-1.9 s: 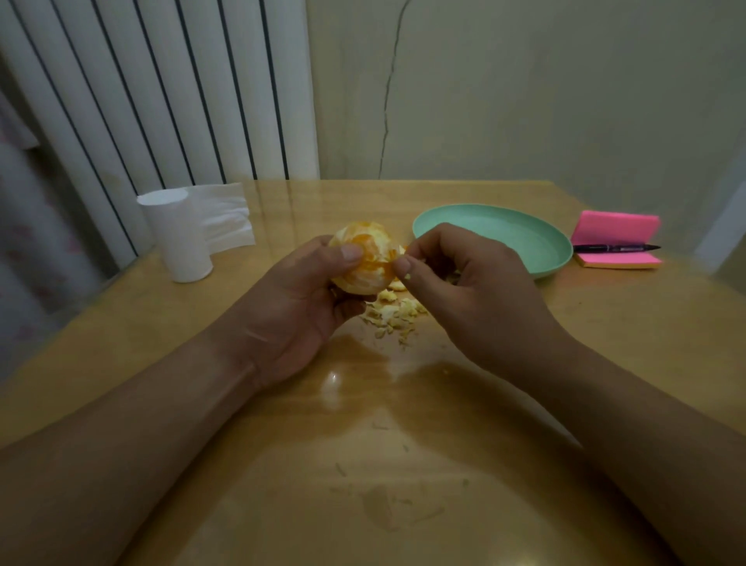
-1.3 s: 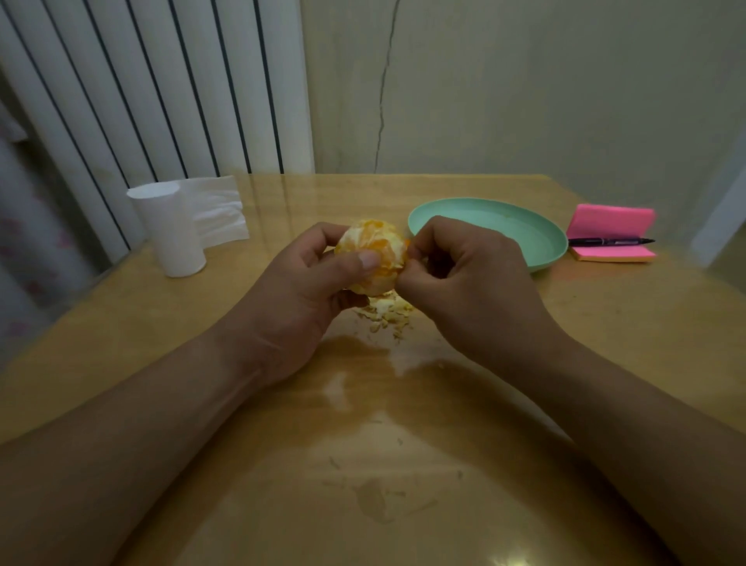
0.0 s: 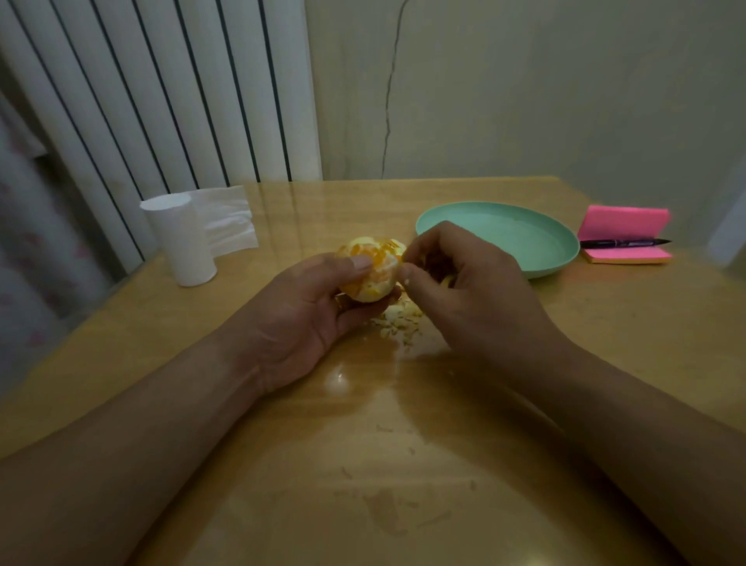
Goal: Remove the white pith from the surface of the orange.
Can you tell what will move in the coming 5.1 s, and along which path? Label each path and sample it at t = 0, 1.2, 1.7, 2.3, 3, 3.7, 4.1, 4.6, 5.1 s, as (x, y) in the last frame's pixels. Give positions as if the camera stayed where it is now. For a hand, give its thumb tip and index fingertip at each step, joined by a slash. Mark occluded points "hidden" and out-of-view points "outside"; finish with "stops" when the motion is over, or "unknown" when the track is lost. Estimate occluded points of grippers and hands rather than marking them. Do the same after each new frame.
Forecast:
left hand: (365, 263)/(382, 263) (374, 273)/(371, 259) (381, 278)/(379, 258) (363, 255)/(375, 255) (369, 261)/(383, 261) (366, 254)/(382, 268) (370, 260)/(390, 277) (379, 262)/(398, 267) (367, 258)/(381, 272)
right hand: (402, 270)/(404, 265) (402, 272)/(404, 278) (407, 278)/(420, 284) (407, 261)/(408, 272) (407, 268)/(416, 271) (402, 271)/(403, 265) (408, 273)/(416, 275) (419, 266)/(424, 268) (406, 271)/(407, 268)

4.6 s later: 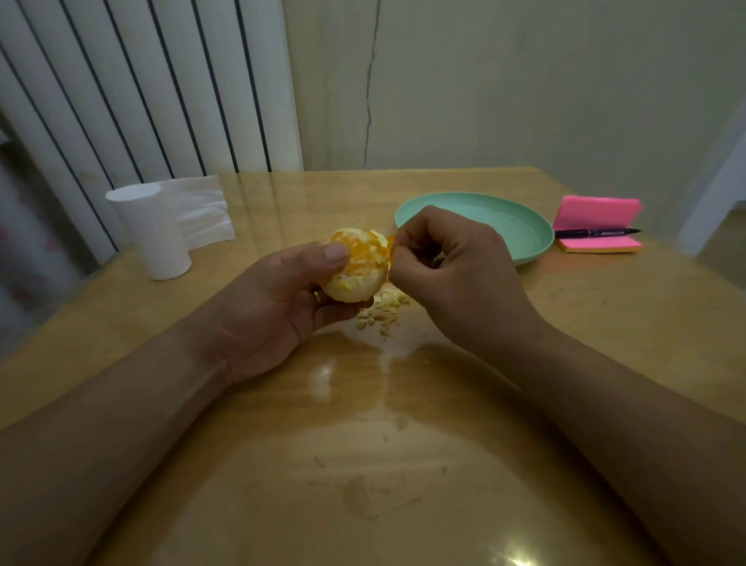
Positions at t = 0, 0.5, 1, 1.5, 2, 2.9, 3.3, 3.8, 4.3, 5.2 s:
peeled orange: (356, 265) (344, 267) (347, 258) (338, 257) (341, 255) (337, 247) (345, 256) (346, 262) (347, 264) (339, 262)
left hand: (352, 252)/(373, 257) (340, 249)/(357, 263) (339, 244)/(357, 248) (334, 250)/(351, 250) (361, 269)/(335, 240) (346, 253)/(335, 233) (370, 274)/(337, 228) (376, 277)/(338, 234) (374, 290)/(340, 238) (329, 243)/(364, 258)
right hand: (394, 256)/(399, 258) (380, 262)/(382, 258) (394, 267)/(394, 274) (379, 260)/(381, 271) (372, 272)/(378, 284) (374, 261)/(374, 276) (376, 276)/(378, 293) (381, 275)/(379, 295) (382, 281)/(380, 293) (378, 271)/(381, 277)

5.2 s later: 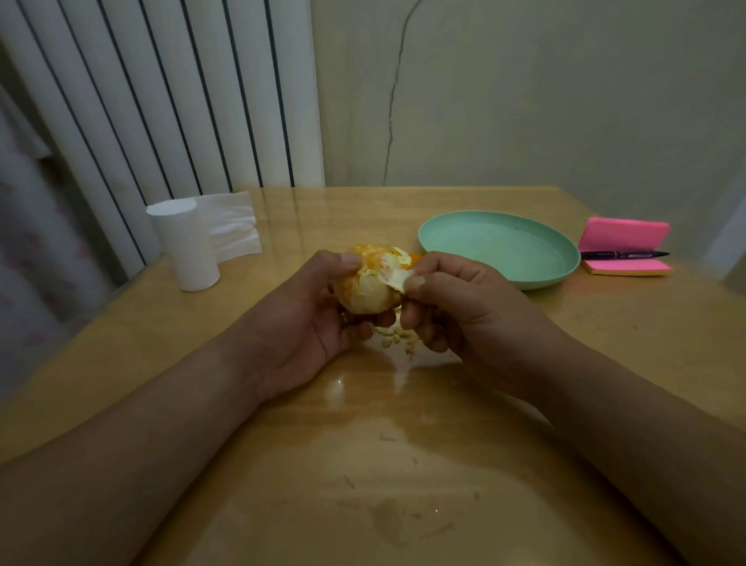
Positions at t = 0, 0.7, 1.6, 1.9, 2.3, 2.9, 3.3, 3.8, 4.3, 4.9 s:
peeled orange: (368, 280) (352, 267) (373, 282) (374, 285) (380, 290) (373, 282) (380, 284) (379, 283) (352, 266) (367, 280)
left hand: (360, 261)/(392, 276) (343, 251)/(377, 263) (366, 278)/(381, 266) (372, 284)/(382, 272) (378, 290)/(387, 276) (379, 287)/(377, 267) (390, 292)/(385, 266) (368, 282)/(390, 271) (340, 252)/(366, 257) (362, 275)/(379, 264)
right hand: (408, 290)/(412, 296) (420, 291)/(409, 283) (416, 270)/(413, 272) (403, 277)/(409, 280) (410, 284)/(414, 289) (407, 283)/(407, 279) (414, 286)/(422, 286) (422, 284)/(427, 285) (414, 290)/(402, 289) (414, 275)/(413, 277)

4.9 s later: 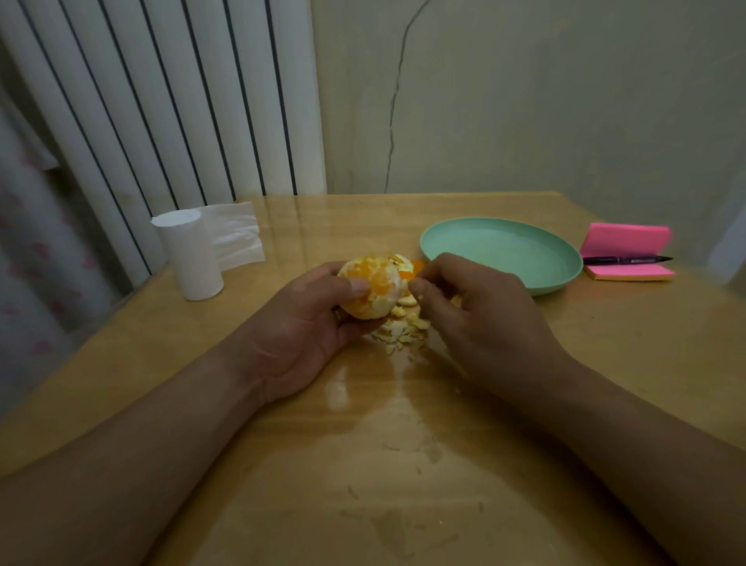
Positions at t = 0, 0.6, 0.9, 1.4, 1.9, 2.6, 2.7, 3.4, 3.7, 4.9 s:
left hand: (364, 284)/(381, 272) (372, 282)/(384, 279) (373, 281)/(389, 281) (381, 283)/(387, 292) (378, 286)/(393, 295) (371, 281)/(400, 280) (374, 284)/(400, 281) (373, 283)/(376, 279) (375, 288)/(369, 270) (377, 280)/(371, 274)
right hand: (416, 283)/(415, 285) (421, 288)/(406, 282) (412, 298)/(415, 308) (408, 296)/(406, 287) (413, 295)/(418, 289) (418, 278)/(420, 278) (424, 277)/(425, 277) (421, 299)/(409, 289) (408, 289)/(412, 291) (412, 301)/(412, 309)

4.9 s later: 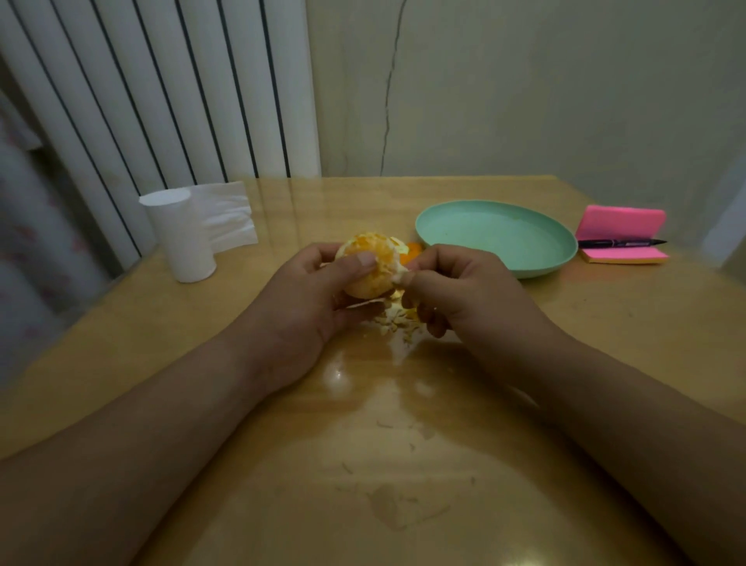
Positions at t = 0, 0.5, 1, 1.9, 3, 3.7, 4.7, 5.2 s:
left hand: (372, 259)/(365, 255) (374, 262)/(382, 260) (362, 251)/(387, 250) (360, 257)/(380, 256) (371, 266)/(370, 255) (390, 284)/(367, 247) (356, 262)/(373, 257) (374, 267)/(366, 254)
right hand: (407, 281)/(407, 289) (403, 264)/(407, 277) (410, 257)/(418, 265) (416, 268)/(416, 268) (399, 265)/(408, 256) (405, 274)/(416, 278) (409, 271)/(415, 285) (393, 274)/(403, 287)

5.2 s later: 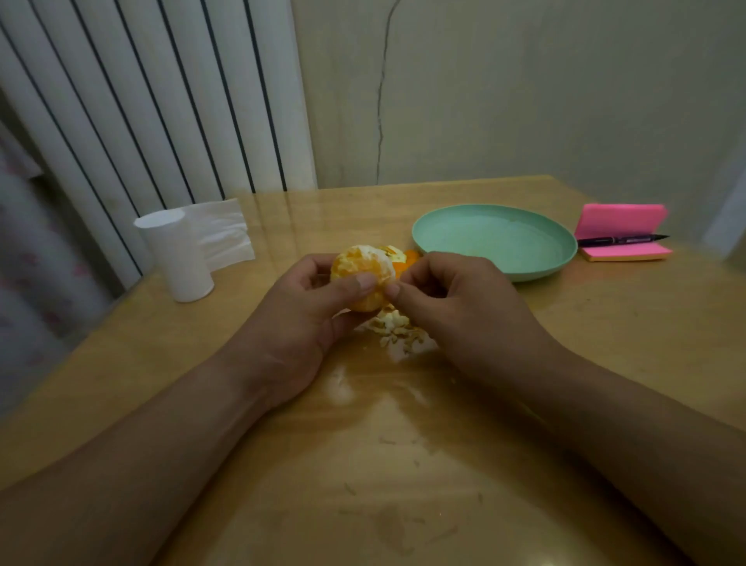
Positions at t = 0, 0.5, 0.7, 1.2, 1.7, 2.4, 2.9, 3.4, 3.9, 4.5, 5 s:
peeled orange: (362, 278) (362, 273) (359, 272) (362, 272) (369, 270) (366, 272) (350, 257) (362, 270) (357, 265) (363, 274) (369, 275)
left hand: (369, 279)/(362, 265) (373, 277)/(356, 259) (370, 276)/(353, 259) (382, 285)/(355, 252) (388, 279)/(364, 253) (351, 260)/(377, 261) (329, 237)/(360, 252) (353, 266)/(372, 263) (348, 264)/(370, 256) (365, 274)/(362, 260) (382, 284)/(360, 258)
right hand: (389, 285)/(400, 297) (407, 288)/(398, 293) (395, 279)/(395, 291) (392, 286)/(392, 297) (404, 286)/(409, 297) (403, 274)/(401, 288) (407, 290)/(391, 289) (400, 292)/(409, 288) (399, 279)/(394, 275) (397, 281)/(397, 274) (404, 282)/(410, 287)

